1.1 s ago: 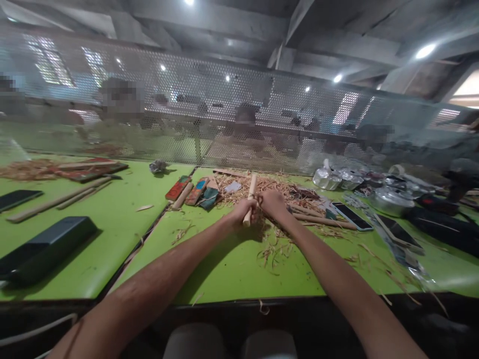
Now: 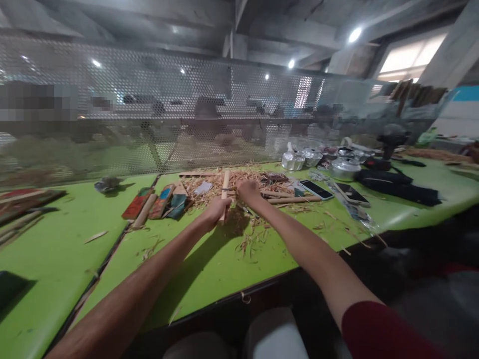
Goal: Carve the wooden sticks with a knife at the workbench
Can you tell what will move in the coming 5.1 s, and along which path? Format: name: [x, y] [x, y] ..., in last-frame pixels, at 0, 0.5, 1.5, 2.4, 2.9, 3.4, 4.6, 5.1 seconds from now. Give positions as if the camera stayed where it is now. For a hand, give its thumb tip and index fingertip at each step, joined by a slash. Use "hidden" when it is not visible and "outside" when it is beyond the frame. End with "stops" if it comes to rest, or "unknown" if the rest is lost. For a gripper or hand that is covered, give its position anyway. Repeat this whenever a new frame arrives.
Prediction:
pale wooden stick with colorful label: [225, 194] [232, 199] [232, 201] [229, 198] [231, 200] [235, 201] [229, 202] [231, 202]
small carving knife: [234, 189] [237, 186] [244, 179] [242, 180] [247, 178] hidden [244, 180] hidden
left hand: [232, 204]/[227, 205] [239, 212]/[235, 210] [236, 212]/[234, 207] [236, 209]/[231, 207] [237, 210]/[231, 209] [236, 214]/[231, 208] [235, 208]/[232, 205] [236, 208]/[232, 204]

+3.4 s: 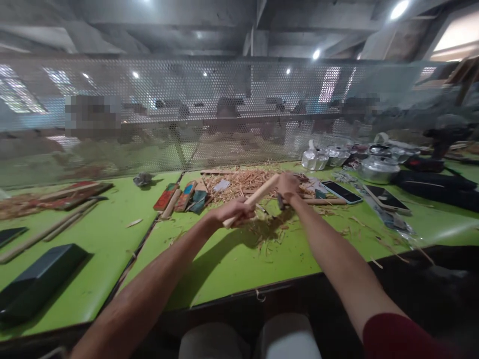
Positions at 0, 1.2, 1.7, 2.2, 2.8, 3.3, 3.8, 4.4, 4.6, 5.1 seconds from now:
pale wooden stick with colorful label: [252, 199] [246, 200] [248, 200] [246, 197] [243, 193] [245, 193] [247, 197] [243, 196] [244, 197] [248, 198]
right hand: [283, 178]/[282, 180] [269, 181]/[268, 182] [273, 177]/[272, 179] [280, 174]/[281, 177] [261, 182]/[262, 183] [268, 177]/[267, 178] [276, 179]/[276, 179] [264, 181]/[263, 182] [266, 180]/[264, 181] unknown

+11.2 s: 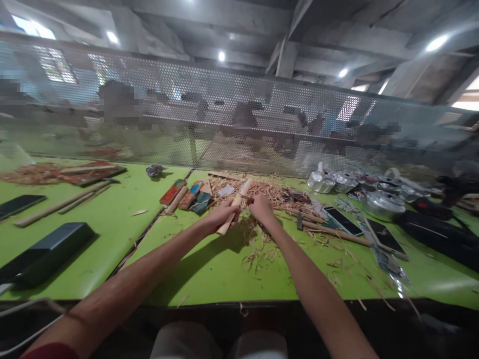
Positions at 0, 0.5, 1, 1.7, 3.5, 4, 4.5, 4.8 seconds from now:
pale wooden stick with colorful label: [235, 205] [234, 210] [236, 220] hidden [229, 208] [229, 197] [226, 195] [215, 197]
small carving knife: [250, 198] [245, 200] [243, 199] [239, 197] [257, 191] [263, 197] [256, 198] [260, 200]
left hand: [242, 212]/[238, 208] [243, 220]/[238, 210] [240, 229]/[236, 217] unknown
right hand: [250, 203]/[250, 205] [253, 198]/[252, 201] [268, 187]/[271, 187] [248, 197]/[245, 201] [250, 196]/[255, 201] [249, 197]/[254, 207] [249, 197]/[255, 208] [254, 194]/[260, 206]

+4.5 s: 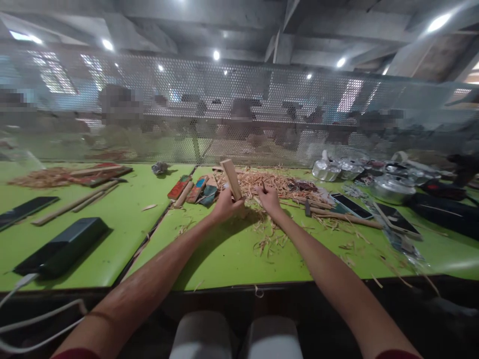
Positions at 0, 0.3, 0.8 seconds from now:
pale wooden stick with colorful label: [234, 185] [222, 187] [225, 199]
left hand: [245, 198]/[239, 197] [241, 189]/[237, 186] [247, 191]/[240, 191]

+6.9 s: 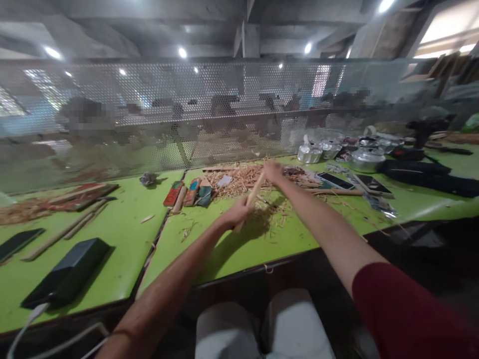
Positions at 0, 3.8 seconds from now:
pale wooden stick with colorful label: [251, 199] [240, 193]
left hand: [251, 209]/[250, 205] [242, 203]/[242, 200]

